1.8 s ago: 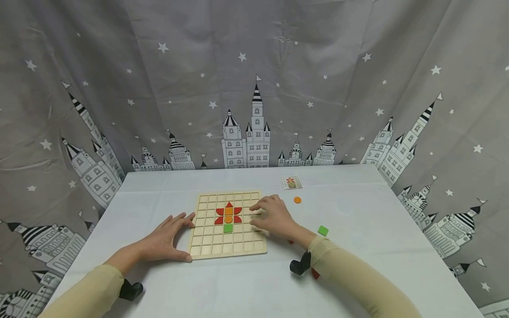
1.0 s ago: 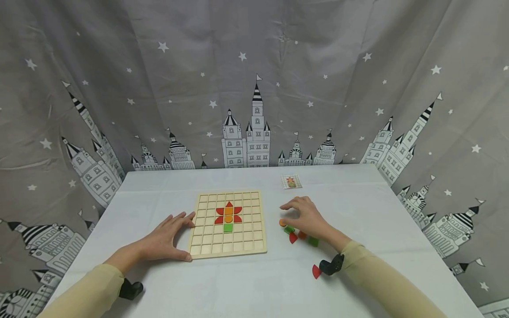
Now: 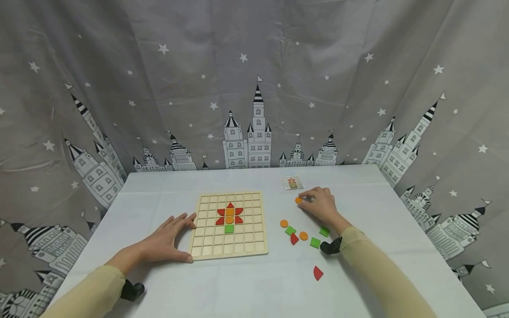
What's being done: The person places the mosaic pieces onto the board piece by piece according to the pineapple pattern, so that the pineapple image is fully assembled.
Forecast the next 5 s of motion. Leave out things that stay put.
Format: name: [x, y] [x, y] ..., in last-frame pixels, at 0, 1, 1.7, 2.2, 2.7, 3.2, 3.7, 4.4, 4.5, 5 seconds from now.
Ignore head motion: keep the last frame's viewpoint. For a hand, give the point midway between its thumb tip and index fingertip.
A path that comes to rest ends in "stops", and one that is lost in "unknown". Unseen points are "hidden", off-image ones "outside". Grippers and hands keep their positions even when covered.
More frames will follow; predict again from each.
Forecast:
orange round mosaic piece: [299, 201] [297, 201] [279, 203] [258, 215] [242, 229] stops
right hand: [289, 200] [288, 201] [270, 203] [249, 217] [233, 229] [230, 228] [230, 228] [258, 213] [263, 211] [284, 219]

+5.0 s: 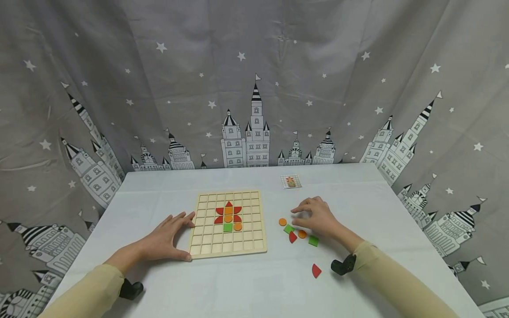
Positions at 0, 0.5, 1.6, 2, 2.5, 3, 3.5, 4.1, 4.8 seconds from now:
orange round mosaic piece: [301, 234] [301, 234] [301, 234] [290, 222] [245, 223] [220, 229] stops
right hand: [283, 218] [294, 232] [292, 233] [281, 223] [236, 224] [212, 229] [210, 228] [228, 216] [264, 211]

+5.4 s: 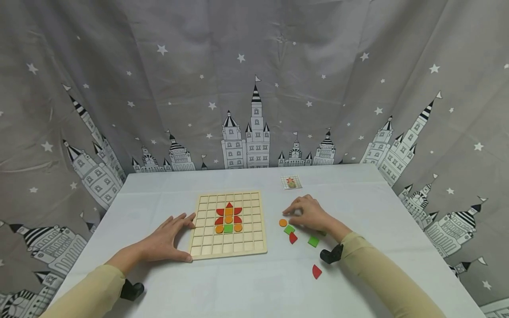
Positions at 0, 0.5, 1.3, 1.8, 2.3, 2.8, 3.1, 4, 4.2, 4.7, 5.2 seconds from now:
orange round mosaic piece: [282, 223] [283, 223] [281, 223] [280, 223] [254, 225] [230, 236] stops
right hand: [276, 217] [274, 221] [273, 223] [271, 222] [245, 225] [223, 236] [220, 238] [243, 222] [259, 218] [291, 215] [314, 227]

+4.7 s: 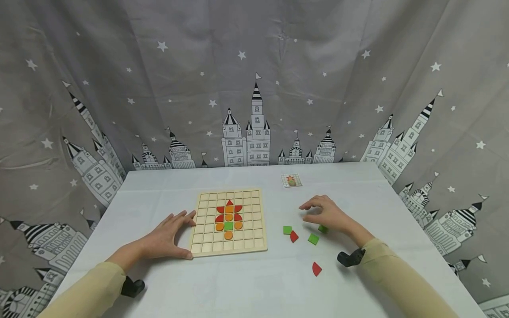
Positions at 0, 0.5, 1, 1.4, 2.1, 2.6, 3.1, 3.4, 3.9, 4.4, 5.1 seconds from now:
green square mosaic piece: [323, 228] [323, 228] [320, 227] [320, 227] [312, 222] [285, 219] [253, 231] [243, 233] [239, 234] stops
right hand: [292, 213] [314, 225] [311, 226] [312, 226] [305, 223] [279, 219] [247, 230] [237, 233] [232, 234] [234, 232] [278, 218]

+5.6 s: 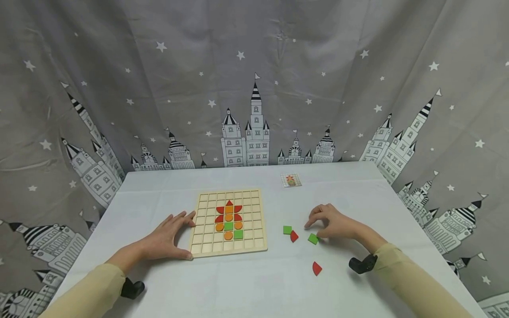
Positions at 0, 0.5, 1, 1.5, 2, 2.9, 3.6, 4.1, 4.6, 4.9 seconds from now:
green square mosaic piece: [313, 238] [314, 239] [311, 238] [311, 238] [309, 237] [240, 229] [220, 235] stops
right hand: [302, 232] [305, 237] [303, 237] [304, 237] [302, 237] [235, 227] [215, 234] stops

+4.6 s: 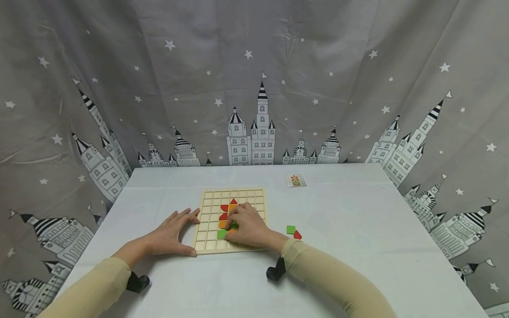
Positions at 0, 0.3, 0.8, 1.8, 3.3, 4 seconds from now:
right hand: [217, 233] [217, 233] [238, 222] [290, 222] [289, 235] [294, 230]

